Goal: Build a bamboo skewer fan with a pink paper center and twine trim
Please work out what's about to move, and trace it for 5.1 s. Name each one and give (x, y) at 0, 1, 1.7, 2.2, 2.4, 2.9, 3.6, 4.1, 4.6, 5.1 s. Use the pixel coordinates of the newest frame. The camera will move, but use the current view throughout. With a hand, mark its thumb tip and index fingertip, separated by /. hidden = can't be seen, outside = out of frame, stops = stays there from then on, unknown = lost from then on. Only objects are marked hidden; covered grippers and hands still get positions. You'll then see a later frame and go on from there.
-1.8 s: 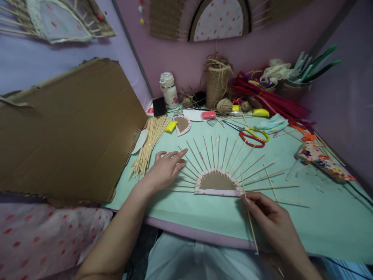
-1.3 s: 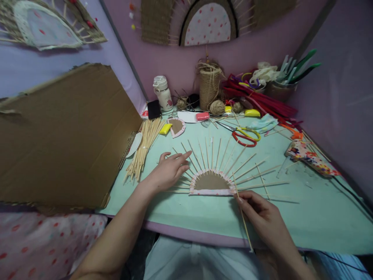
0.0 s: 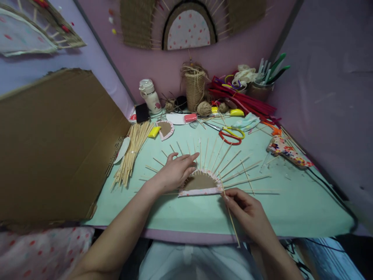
single bamboo skewer: (228, 208) (229, 209) (230, 208) (231, 209) (231, 208) (231, 207) (233, 207) (236, 207) (246, 209) (251, 208)
left hand: (194, 167)/(200, 155) (200, 166)/(205, 154) (205, 167)/(210, 156) (209, 169)/(216, 157) (212, 170)/(219, 158) (216, 173)/(223, 162) (221, 177)/(230, 167) (227, 183)/(236, 175) (230, 188)/(240, 178) (228, 200)/(237, 187)
right hand: (224, 197)/(222, 199) (225, 196)/(223, 200) (227, 197)/(223, 199) (227, 197)/(223, 199) (227, 197)/(223, 200) (228, 198)/(224, 200) (230, 197)/(226, 199) (234, 198)/(230, 201) (244, 199)/(238, 201) (250, 198)/(244, 200)

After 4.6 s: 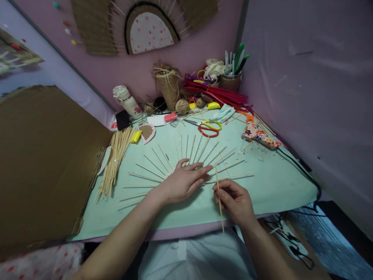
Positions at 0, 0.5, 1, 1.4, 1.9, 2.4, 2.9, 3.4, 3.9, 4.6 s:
single bamboo skewer: (219, 197) (223, 196) (204, 200) (187, 199) (165, 193) (163, 213) (163, 239) outside (89, 187) (114, 176)
left hand: (204, 180)/(214, 169) (201, 192)/(209, 178) (194, 196)/(200, 201) (192, 210)/(190, 211) (171, 201)/(169, 204) (167, 217)/(166, 221) (164, 244)/(167, 244) outside (115, 196)/(114, 192) (130, 184)/(130, 182)
right hand: (216, 188)/(213, 191) (221, 187)/(219, 189) (200, 181)/(200, 184) (193, 185)/(192, 187) (178, 229)/(181, 222) (175, 240)/(181, 243) (173, 267)/(184, 262) (193, 252)/(196, 260) (284, 279)/(274, 269) (255, 136)/(258, 135)

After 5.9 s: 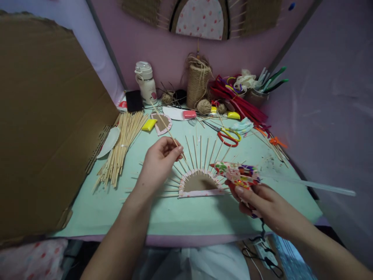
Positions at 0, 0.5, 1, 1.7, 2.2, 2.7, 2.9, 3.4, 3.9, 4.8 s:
single bamboo skewer: (169, 133) (177, 144) (176, 146) (181, 148) (186, 148) (186, 146) (186, 146) (186, 148) stops
floral hot glue gun: hidden (229, 172) (217, 172) (199, 174) (187, 177) (184, 180) (184, 180) (184, 181) (186, 181) (188, 181)
left hand: (182, 147)/(179, 147) (184, 152)/(181, 139) (174, 153)/(173, 137) (183, 150)/(185, 150) (182, 153)/(185, 154) (182, 156)/(186, 156) (182, 156)/(186, 157) (180, 158)/(185, 158) stops

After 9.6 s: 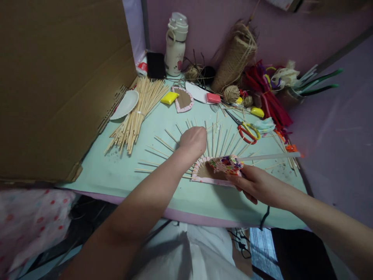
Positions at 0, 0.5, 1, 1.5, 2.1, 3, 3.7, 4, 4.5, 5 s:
right hand: (225, 178)/(234, 182) (225, 176)/(236, 182) (224, 172)/(237, 182) (223, 177)/(235, 182) (223, 175)/(237, 183) (224, 175)/(235, 182) (225, 176)/(234, 182) (225, 177)/(234, 183) (220, 175)/(232, 184) (216, 173)/(228, 184)

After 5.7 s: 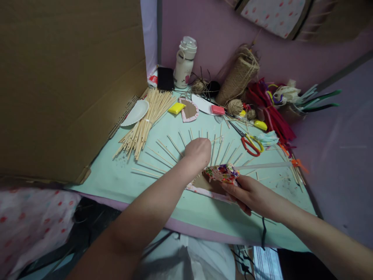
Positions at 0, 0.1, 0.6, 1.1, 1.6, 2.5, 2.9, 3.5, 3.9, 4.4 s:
right hand: (221, 183)/(231, 194) (221, 183)/(230, 193) (223, 187)/(234, 197) (222, 186)/(232, 195) (224, 185)/(233, 197) (222, 186)/(232, 194) (223, 184)/(236, 195) (222, 184)/(235, 195) (223, 185)/(235, 194) (227, 187)/(238, 197)

